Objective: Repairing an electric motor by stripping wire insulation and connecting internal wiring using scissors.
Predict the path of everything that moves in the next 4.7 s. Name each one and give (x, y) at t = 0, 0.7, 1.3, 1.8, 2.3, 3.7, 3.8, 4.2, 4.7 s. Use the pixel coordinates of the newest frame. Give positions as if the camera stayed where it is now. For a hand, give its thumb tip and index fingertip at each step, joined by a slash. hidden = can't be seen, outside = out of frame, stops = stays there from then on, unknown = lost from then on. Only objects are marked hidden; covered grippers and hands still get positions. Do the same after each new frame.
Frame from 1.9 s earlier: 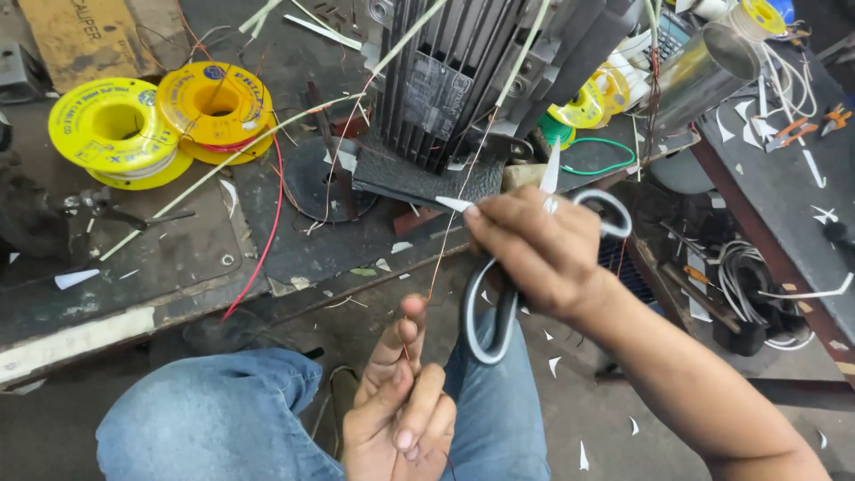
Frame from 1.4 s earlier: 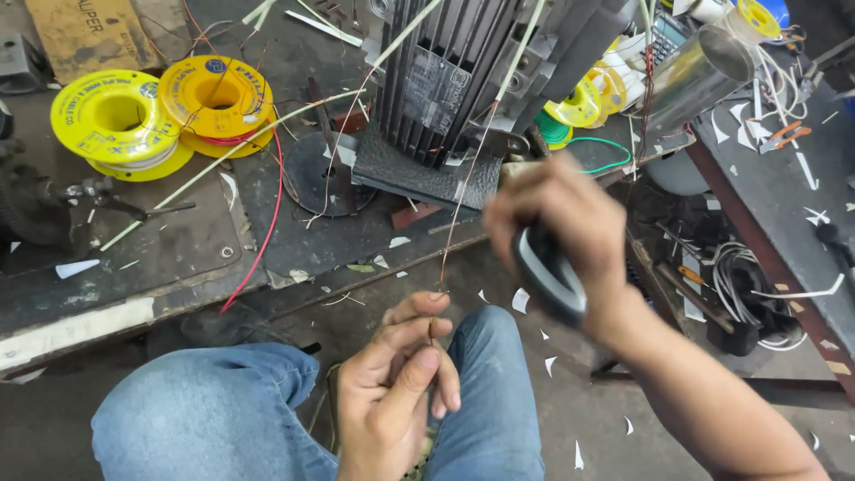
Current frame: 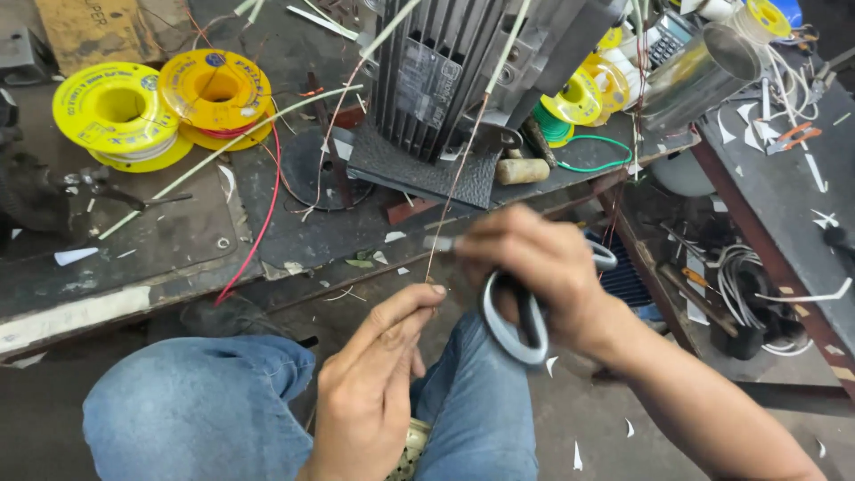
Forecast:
black and grey scissors: (525, 287) (493, 305) (563, 160) (593, 156) (552, 331) (529, 276) (521, 314) (518, 261) (541, 163)
thin copper motor lead wire: (436, 243) (437, 255) (439, 236) (437, 220) (477, 248) (440, 236) (444, 236) (433, 237) (425, 226)
left hand: (407, 333)/(437, 310) (412, 356)/(419, 312) (427, 323)/(424, 319) (377, 266)/(405, 237) (462, 320)/(475, 317) (432, 301)/(439, 317) (432, 302)/(438, 312) (401, 289)/(430, 280) (415, 276)/(417, 270)
right hand: (503, 308)/(462, 249) (452, 284)/(458, 259) (503, 128)/(540, 36) (528, 115)/(548, 50) (488, 327)/(490, 321) (467, 246)/(456, 251) (455, 286)/(445, 278) (480, 266)/(460, 219) (494, 117)/(497, 118)

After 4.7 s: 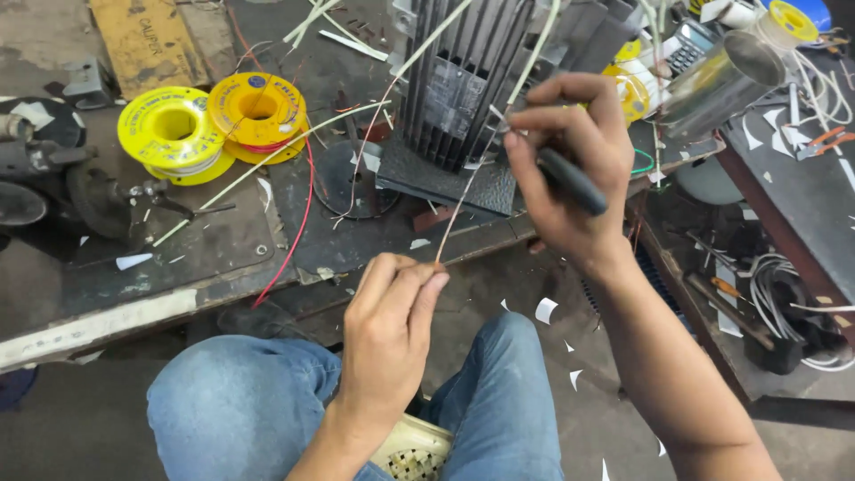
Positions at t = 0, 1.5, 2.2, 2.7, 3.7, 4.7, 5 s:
black and grey scissors: (558, 168) (525, 210) (498, 320) (507, 288) (575, 190) (563, 278) (525, 224)
thin copper motor lead wire: (449, 230) (447, 234) (436, 233) (438, 243) (482, 238) (453, 234) (448, 235)
left hand: (440, 277)/(441, 271) (429, 288)/(435, 287) (419, 282)/(416, 287) (420, 287)/(419, 296) (480, 320)/(484, 290) (404, 275)/(424, 286) (406, 283)/(423, 288)
right hand: (514, 127)/(517, 127) (501, 182)/(495, 191) (453, 264)/(448, 264) (477, 291)/(464, 254) (532, 161)/(553, 68) (498, 258)/(508, 244) (495, 201)/(481, 174)

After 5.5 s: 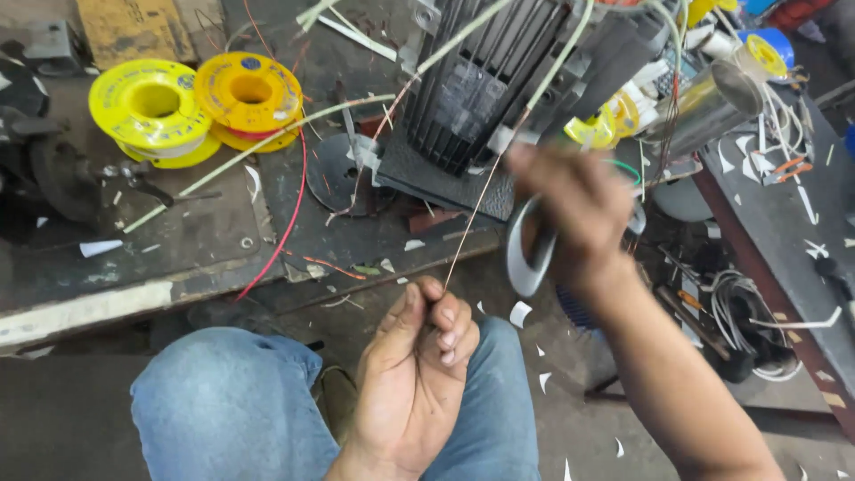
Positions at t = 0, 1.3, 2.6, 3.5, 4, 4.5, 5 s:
black and grey scissors: (548, 214) (551, 201) (597, 226) (610, 218) (612, 293) (549, 274) (583, 197)
thin copper motor lead wire: (460, 247) (478, 247) (546, 198) (466, 188) (493, 235) (493, 225) (492, 236)
left hand: (415, 294)/(434, 298) (433, 299)/(461, 300) (466, 220)/(535, 198) (393, 247)/(404, 213) (468, 293)/(486, 292) stops
right hand: (528, 183)/(515, 158) (525, 154)/(526, 83) (545, 194)/(533, 181) (553, 198)/(538, 186) (572, 234)/(575, 217) (491, 265)/(488, 240) (555, 212)/(551, 141)

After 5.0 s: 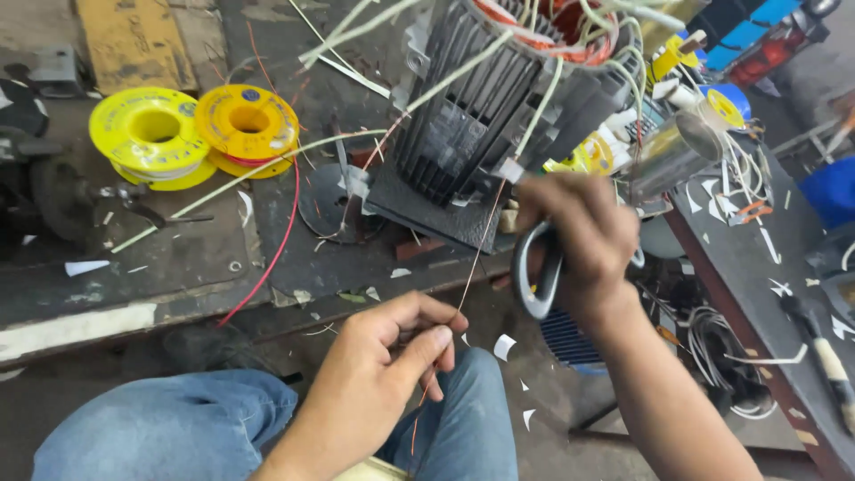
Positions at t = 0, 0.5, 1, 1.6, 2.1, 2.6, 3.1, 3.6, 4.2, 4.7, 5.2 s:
black and grey scissors: (553, 240) (517, 314) (525, 284) (604, 260) (510, 320) (535, 250) (602, 202) (532, 287) (632, 271) (561, 229) (582, 224)
thin copper motor lead wire: (472, 273) (447, 263) (435, 249) (438, 252) (437, 262) (445, 269) (446, 274) (446, 272) (449, 283) (476, 265) (447, 212)
left hand: (446, 333)/(465, 331) (407, 329)/(418, 301) (399, 309)/(400, 308) (403, 309)/(409, 306) (407, 326)/(419, 309) (419, 327)/(423, 315) (426, 338)/(432, 334) (429, 336)/(441, 326) (448, 356)/(444, 337) (471, 371)/(473, 343) (385, 259)/(399, 269)
right hand: (528, 254)/(525, 188) (479, 287)/(464, 270) (476, 243)/(477, 229) (548, 220)/(553, 211) (480, 288)/(459, 264) (496, 222)/(505, 204) (551, 170)/(556, 174) (488, 257)/(489, 262) (552, 238)/(559, 204) (516, 193)/(498, 155) (535, 196)/(520, 177)

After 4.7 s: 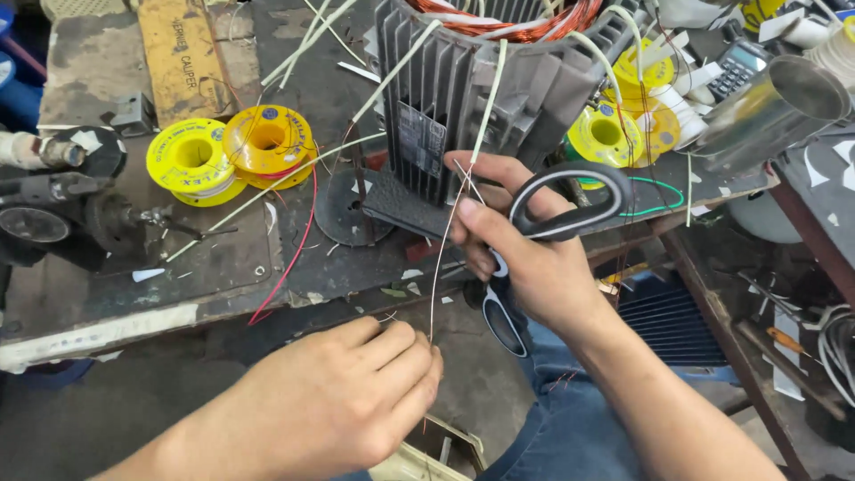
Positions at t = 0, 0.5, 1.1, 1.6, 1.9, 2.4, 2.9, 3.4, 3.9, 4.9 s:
black and grey scissors: (524, 240) (551, 233) (494, 295) (517, 245) (497, 261) (491, 261) (511, 242) (566, 207) (520, 188) (515, 273)
thin copper motor lead wire: (436, 281) (395, 228) (425, 271) (431, 272) (427, 274) (416, 270) (415, 256) (433, 271) (405, 260) (417, 249)
left hand: (420, 395)/(428, 364) (325, 281)/(345, 289) (351, 319)/(373, 327) (357, 324)/(377, 334) (354, 328)/(378, 334) (350, 335)/(377, 336) (384, 341)/(398, 333) (348, 318)/(374, 327) (280, 408)/(268, 381) (389, 316)/(415, 280)
right hand: (464, 204)/(450, 161) (490, 205)/(478, 184) (449, 263)/(449, 265) (471, 203)/(496, 195) (454, 220)/(451, 213) (439, 220)/(461, 215) (462, 212)/(485, 188) (517, 158)/(552, 72) (454, 165)/(476, 89) (471, 251)/(473, 227)

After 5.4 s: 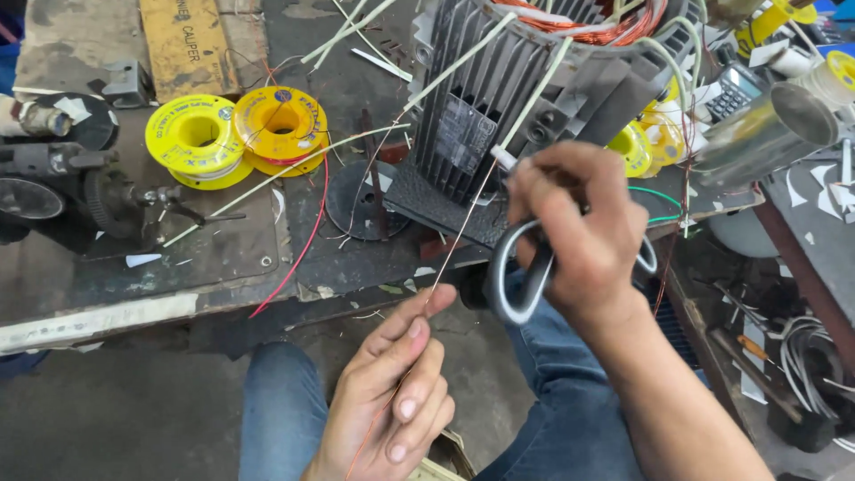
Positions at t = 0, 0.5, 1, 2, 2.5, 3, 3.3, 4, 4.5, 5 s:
black and grey scissors: (545, 234) (542, 237) (558, 237) (602, 218) (590, 214) (572, 235) (559, 252) (567, 252) (559, 266) (563, 220)
thin copper motor lead wire: (448, 257) (450, 261) (455, 256) (506, 278) (441, 198) (477, 253) (470, 252) (469, 242) (472, 246) (464, 235)
left hand: (424, 332)/(454, 290) (431, 347)/(458, 300) (430, 335)/(455, 291) (511, 417)/(510, 384) (422, 264)/(381, 199) (425, 292)/(457, 281) (418, 287)/(452, 286) (415, 285)/(417, 272) (423, 290)/(422, 272) (437, 300)/(425, 270)
right hand: (521, 185)/(525, 174) (514, 179)/(522, 166) (521, 181)/(525, 179) (549, 168)/(563, 87) (534, 187)/(537, 183) (548, 183)/(547, 187) (522, 192)/(532, 205) (531, 204)/(531, 194) (518, 246)/(514, 235) (523, 181)/(533, 163)

